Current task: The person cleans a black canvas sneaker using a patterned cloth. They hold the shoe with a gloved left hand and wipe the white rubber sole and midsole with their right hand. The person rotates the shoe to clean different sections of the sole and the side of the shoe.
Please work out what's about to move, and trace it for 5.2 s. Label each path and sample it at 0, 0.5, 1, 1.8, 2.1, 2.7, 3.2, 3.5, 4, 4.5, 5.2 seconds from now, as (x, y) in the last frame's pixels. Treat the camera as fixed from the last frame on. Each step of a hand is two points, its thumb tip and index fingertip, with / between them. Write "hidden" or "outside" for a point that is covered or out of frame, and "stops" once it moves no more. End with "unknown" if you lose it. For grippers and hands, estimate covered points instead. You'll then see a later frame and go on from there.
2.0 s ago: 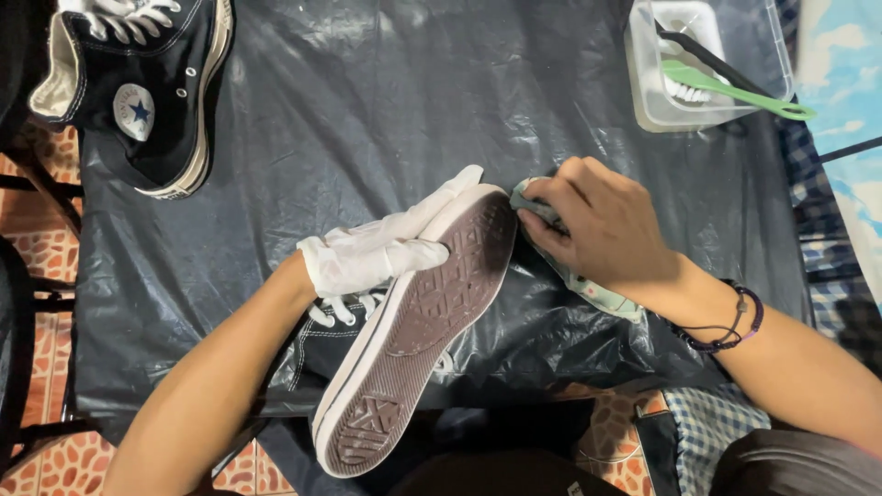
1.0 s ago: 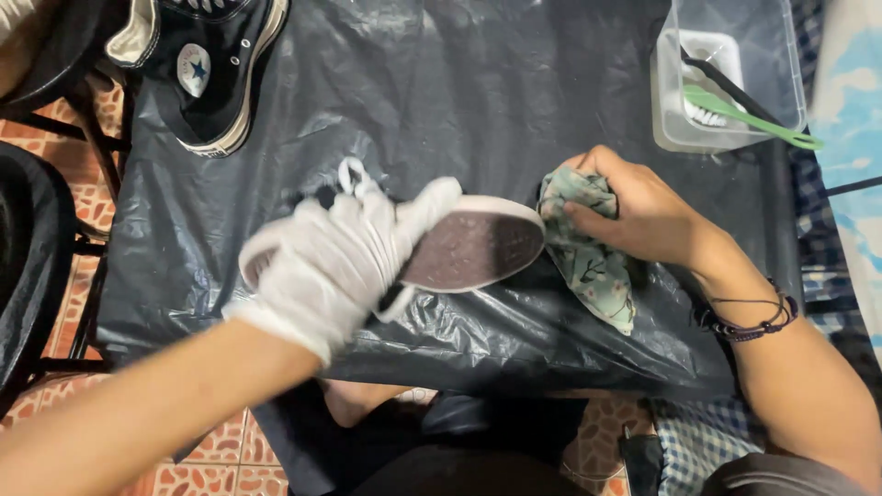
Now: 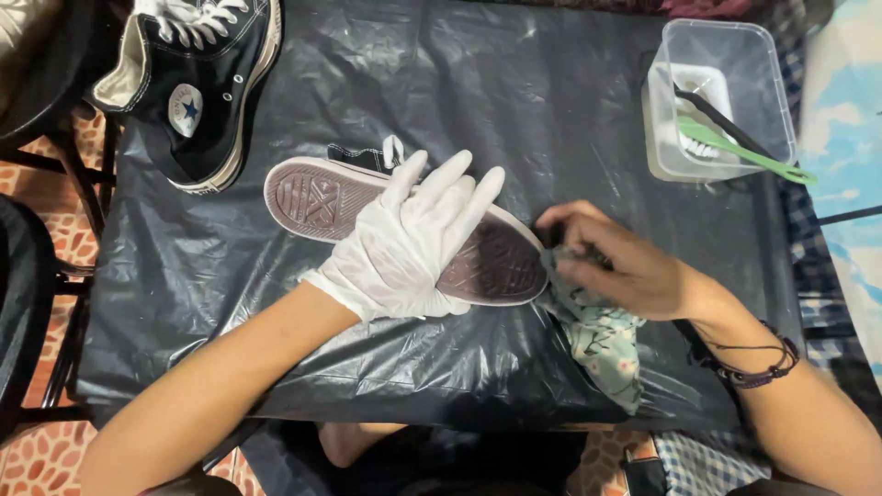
black canvas sneaker: (404, 227) (407, 220) (416, 228) (409, 246) (417, 250) (422, 249) (423, 249) (424, 252) (423, 261) stops
green patterned cloth: (595, 320) (579, 291) (575, 302) (580, 319) (583, 309) (582, 316) (576, 318) (581, 318) (573, 321) (568, 324) (568, 327)
left hand: (461, 304)/(495, 175) (458, 305)/(494, 174) (471, 299)/(504, 179) (530, 288)/(508, 196) (535, 283)/(512, 204) (538, 281)/(518, 207) (536, 280)/(520, 211) (533, 274)/(522, 213) (495, 260)/(519, 214) (529, 275)/(522, 220) (524, 272)/(518, 221)
right hand: (565, 264)/(581, 267) (580, 255)/(570, 252) (563, 266)/(547, 247) (560, 266)/(560, 254) (564, 270)/(568, 271) (560, 266)/(568, 274) (559, 270)/(572, 266) (571, 267)/(579, 259) (558, 269)/(574, 264) (559, 270)/(575, 263) (560, 273)/(580, 267)

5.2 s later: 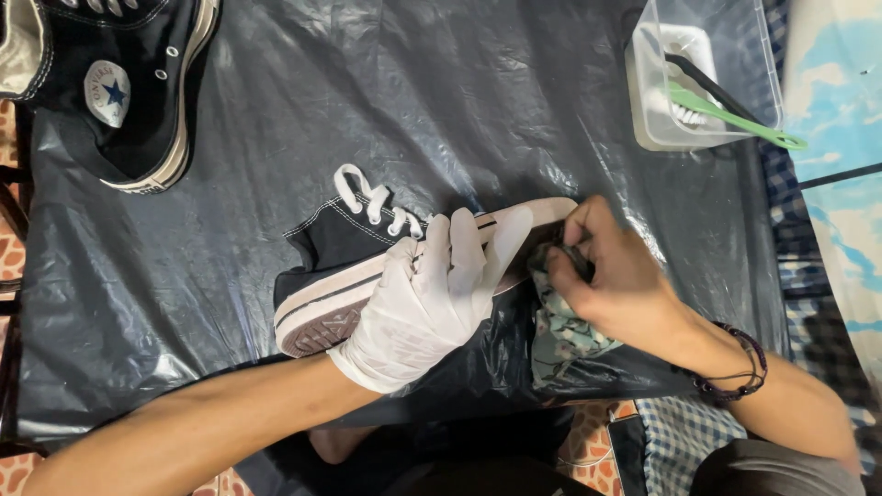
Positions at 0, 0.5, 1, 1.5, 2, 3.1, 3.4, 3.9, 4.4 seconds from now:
green patterned cloth: (565, 314) (567, 304) (566, 263) (563, 265) (574, 273) (589, 265) (616, 270) (605, 253) (616, 260)
left hand: (521, 264)/(514, 210) (495, 245)/(518, 208) (477, 260)/(495, 181) (466, 252)/(486, 182) (486, 290)/(488, 190) (489, 292)/(494, 195) (488, 291)/(492, 195) (489, 282)/(493, 188) (487, 285)/(492, 185)
right hand: (553, 258)/(575, 251) (562, 243)/(589, 245) (562, 274)/(573, 223) (552, 263)/(547, 223) (537, 271)/(526, 253) (536, 263)/(525, 251) (562, 260)/(548, 240) (556, 242)/(551, 225) (555, 252)/(545, 234)

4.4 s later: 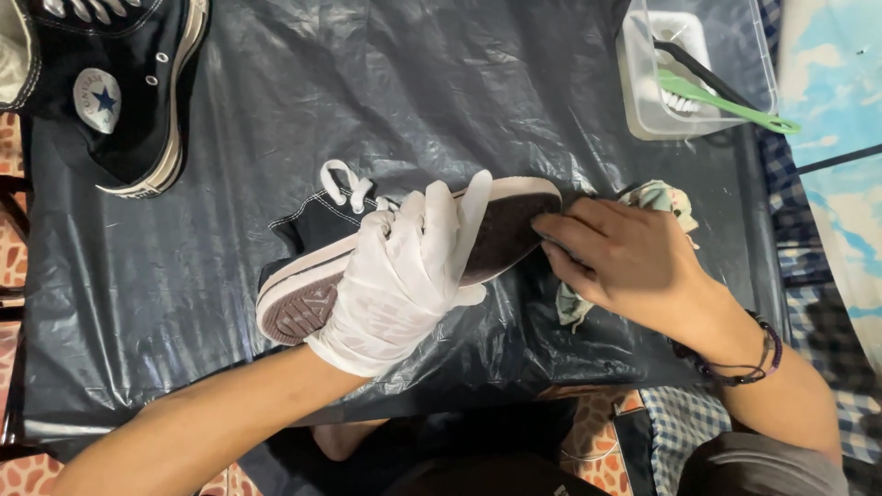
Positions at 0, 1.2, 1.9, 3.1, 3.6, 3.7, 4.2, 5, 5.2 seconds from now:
green patterned cloth: (609, 248) (615, 238) (664, 197) (627, 217) (625, 220) (628, 222) (627, 221) (615, 233) (613, 233)
right hand: (548, 242)/(537, 225) (567, 226)/(564, 204) (579, 210)/(556, 212) (558, 222)/(556, 212) (563, 218)/(559, 210) (566, 218)/(560, 206) (565, 220)/(559, 211) (559, 232)/(560, 220) (559, 230)/(564, 220)

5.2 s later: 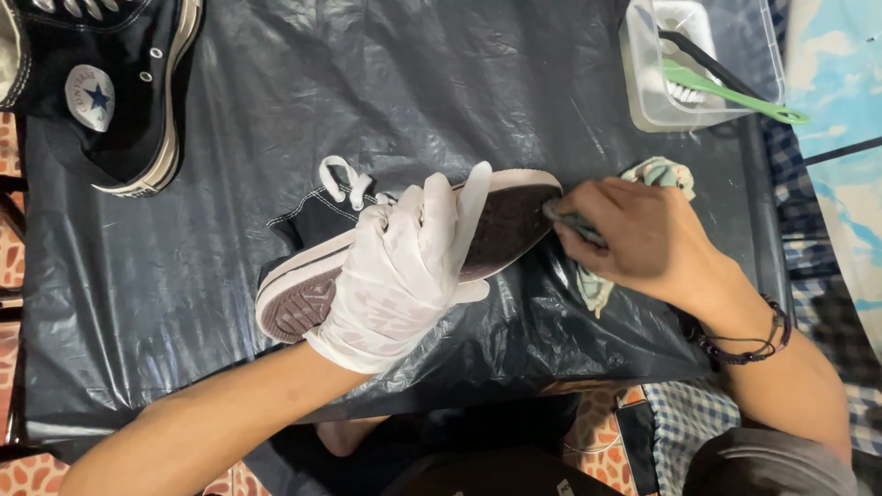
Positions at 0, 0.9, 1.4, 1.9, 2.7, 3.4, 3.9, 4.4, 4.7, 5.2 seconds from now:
green patterned cloth: (617, 227) (604, 239) (588, 231) (582, 240) (599, 246) (598, 235) (605, 232) (608, 231) (603, 241) (601, 234)
right hand: (563, 224)/(568, 214) (553, 241)/(547, 226) (547, 222)/(546, 209) (537, 233)/(538, 227) (551, 231)/(548, 224) (551, 213)/(548, 208) (557, 209)/(557, 201) (569, 205)/(572, 193) (580, 210)/(574, 204) (582, 251)/(574, 190)

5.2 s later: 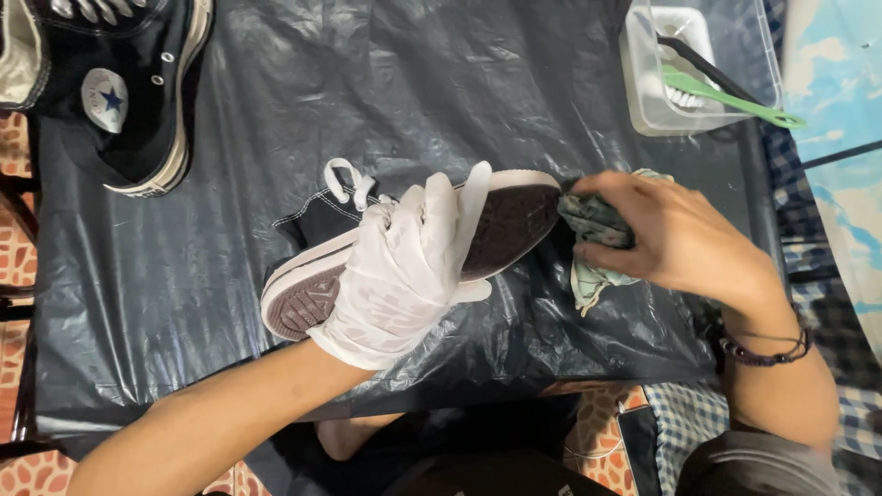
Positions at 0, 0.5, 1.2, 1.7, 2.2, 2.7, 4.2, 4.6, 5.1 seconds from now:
green patterned cloth: (601, 237) (626, 268) (625, 267) (624, 261) (627, 265) (624, 266) stops
right hand: (582, 254)/(574, 194) (595, 271)/(590, 212) (587, 222)/(576, 186) (588, 224)/(582, 192) (573, 219)/(572, 189) (570, 218)/(563, 200) (557, 228)/(553, 212) (555, 226)/(553, 218) (549, 234)/(546, 221)

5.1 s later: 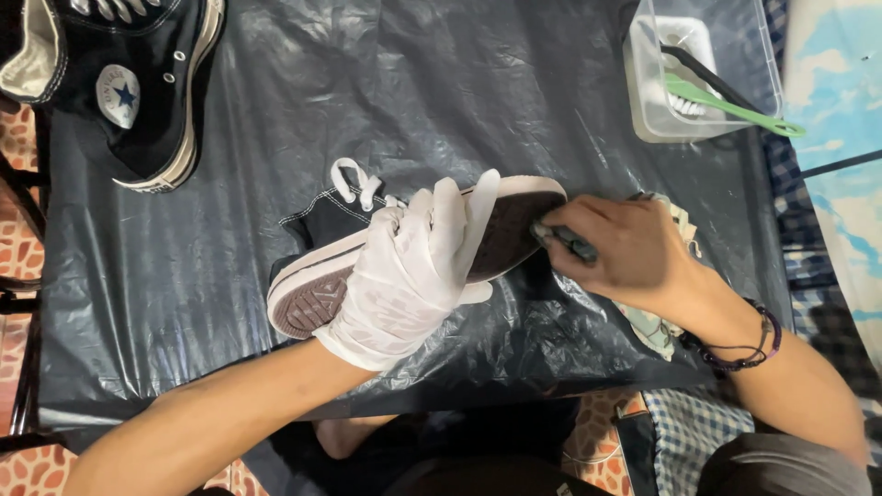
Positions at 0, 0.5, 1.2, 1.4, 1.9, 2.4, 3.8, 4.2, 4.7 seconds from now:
green patterned cloth: (628, 276) (633, 277) (637, 273) (635, 264) (651, 212) (653, 202) stops
right hand: (553, 237)/(550, 225) (549, 238)/(549, 229) (540, 228)/(547, 225) (550, 220)/(554, 213) (563, 206)/(550, 214) (567, 199)/(553, 216) (549, 217)/(550, 223) (549, 213)/(553, 222) (547, 232)/(560, 238)

